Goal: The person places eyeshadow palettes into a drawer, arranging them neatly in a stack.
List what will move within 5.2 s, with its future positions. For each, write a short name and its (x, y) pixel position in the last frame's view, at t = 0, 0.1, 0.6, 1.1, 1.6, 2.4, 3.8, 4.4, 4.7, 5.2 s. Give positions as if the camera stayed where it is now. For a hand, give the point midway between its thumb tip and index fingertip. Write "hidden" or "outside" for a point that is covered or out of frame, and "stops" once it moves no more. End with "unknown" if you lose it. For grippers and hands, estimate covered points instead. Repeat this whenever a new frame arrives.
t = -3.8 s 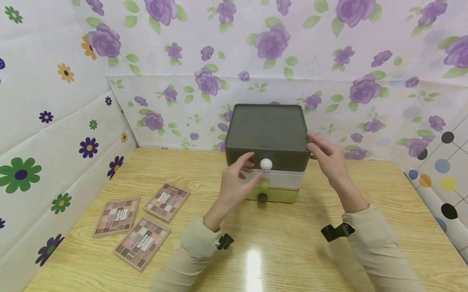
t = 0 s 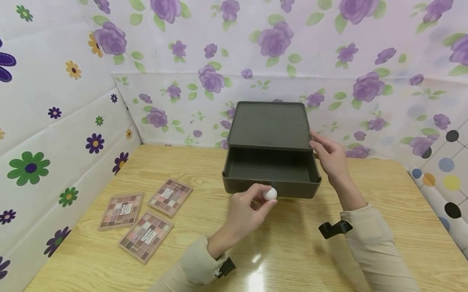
dark green drawer with white knob: (271, 175) (271, 176) (273, 180) (272, 186) (271, 191) stops
left hand: (270, 196) (270, 197) (272, 208) (271, 219) (269, 229) (253, 228) (182, 178) (173, 181) (171, 183) (171, 193)

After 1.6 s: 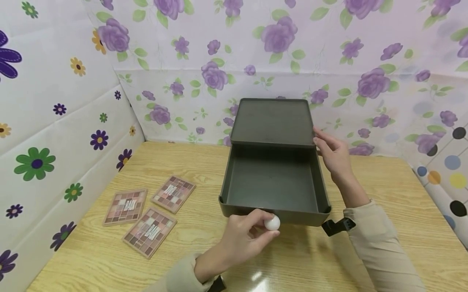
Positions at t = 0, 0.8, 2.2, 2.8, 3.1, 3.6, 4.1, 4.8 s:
pink eyeshadow palette: (173, 194) (173, 194) (173, 194) (173, 194) (173, 194) (175, 193) (175, 192) (177, 181)
left hand: (272, 225) (256, 223) (185, 174) (176, 177) (175, 180) (174, 190) (175, 192) (175, 180)

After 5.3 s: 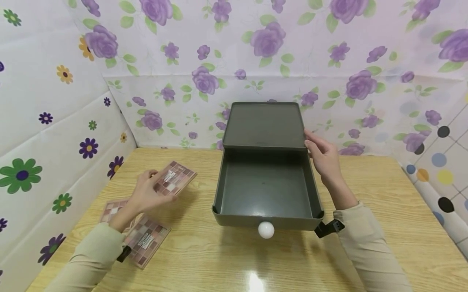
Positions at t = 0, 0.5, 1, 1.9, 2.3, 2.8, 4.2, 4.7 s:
pink eyeshadow palette: (173, 181) (177, 174) (179, 165) (199, 163) (213, 165) (233, 166) (278, 181) (284, 189)
left hand: (172, 180) (176, 175) (177, 168) (193, 168) (207, 170) (225, 171) (269, 185) (274, 192)

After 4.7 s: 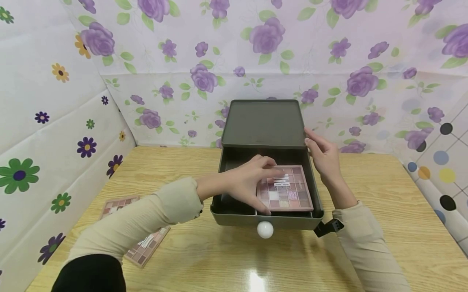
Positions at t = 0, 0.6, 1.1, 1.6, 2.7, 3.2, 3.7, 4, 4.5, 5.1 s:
left hand: (274, 191) (275, 198) (275, 196) (272, 188) (231, 170) (210, 173) (188, 182) (182, 192) (172, 206) (151, 222)

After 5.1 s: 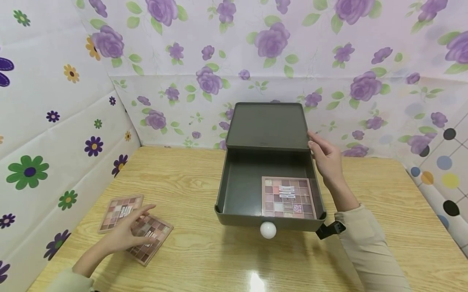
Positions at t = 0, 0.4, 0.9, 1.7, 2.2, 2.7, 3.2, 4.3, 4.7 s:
pink eyeshadow palette: (147, 239) (147, 239) (148, 238) (159, 233) (163, 230) (164, 222) (166, 211) (171, 189) (179, 181)
left hand: (155, 220) (149, 229) (148, 239) (160, 235) (162, 232) (163, 223) (164, 214) (166, 194) (173, 187)

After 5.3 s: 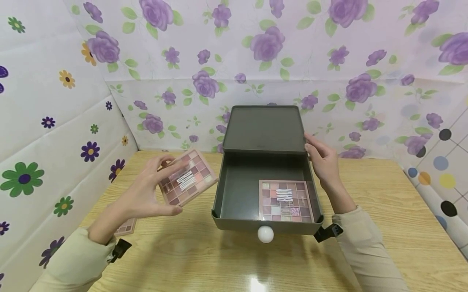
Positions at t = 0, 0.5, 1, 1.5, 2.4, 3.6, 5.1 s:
pink eyeshadow palette: (186, 180) (205, 178) (222, 178) (240, 180) (267, 188) (286, 201) (286, 201)
left hand: (183, 184) (200, 183) (216, 184) (232, 185) (259, 193) (277, 202) (239, 178)

